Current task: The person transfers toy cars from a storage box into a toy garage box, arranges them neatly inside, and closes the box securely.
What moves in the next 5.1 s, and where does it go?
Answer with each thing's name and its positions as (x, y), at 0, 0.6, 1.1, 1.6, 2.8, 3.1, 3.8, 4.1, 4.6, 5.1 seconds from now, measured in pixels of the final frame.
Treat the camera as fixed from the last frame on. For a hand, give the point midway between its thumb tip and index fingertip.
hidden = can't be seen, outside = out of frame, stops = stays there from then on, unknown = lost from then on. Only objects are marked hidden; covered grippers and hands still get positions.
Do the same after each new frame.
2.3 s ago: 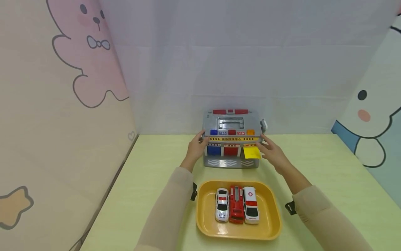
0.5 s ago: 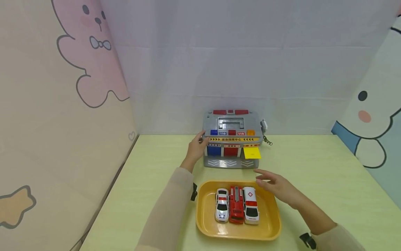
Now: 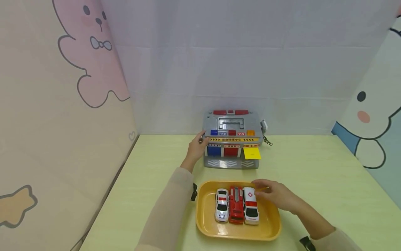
white toy ambulance: (251, 205) (251, 205) (251, 205) (250, 207) (249, 203) (249, 202) (255, 195) (258, 192) (266, 181) (268, 177)
right hand: (252, 189) (249, 197) (248, 200) (248, 201) (246, 196) (246, 195) (253, 188) (258, 184) (265, 173) (268, 170)

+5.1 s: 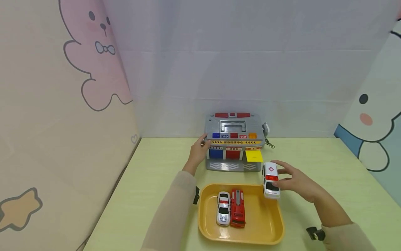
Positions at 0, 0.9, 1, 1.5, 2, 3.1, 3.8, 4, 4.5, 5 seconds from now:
white toy ambulance: (271, 180) (275, 173) (274, 174) (273, 172) (267, 172) (255, 172) (253, 169) (253, 169) (251, 168) (250, 165)
right hand: (271, 172) (275, 167) (275, 167) (274, 166) (267, 165) (255, 163) (255, 163) (255, 163) (256, 162) (257, 160)

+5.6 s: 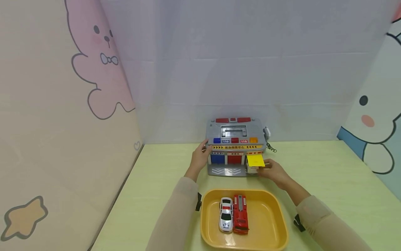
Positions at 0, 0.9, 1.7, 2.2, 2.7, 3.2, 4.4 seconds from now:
right hand: (257, 168) (257, 170) (256, 167) (262, 158) (264, 150) (259, 148) (257, 149)

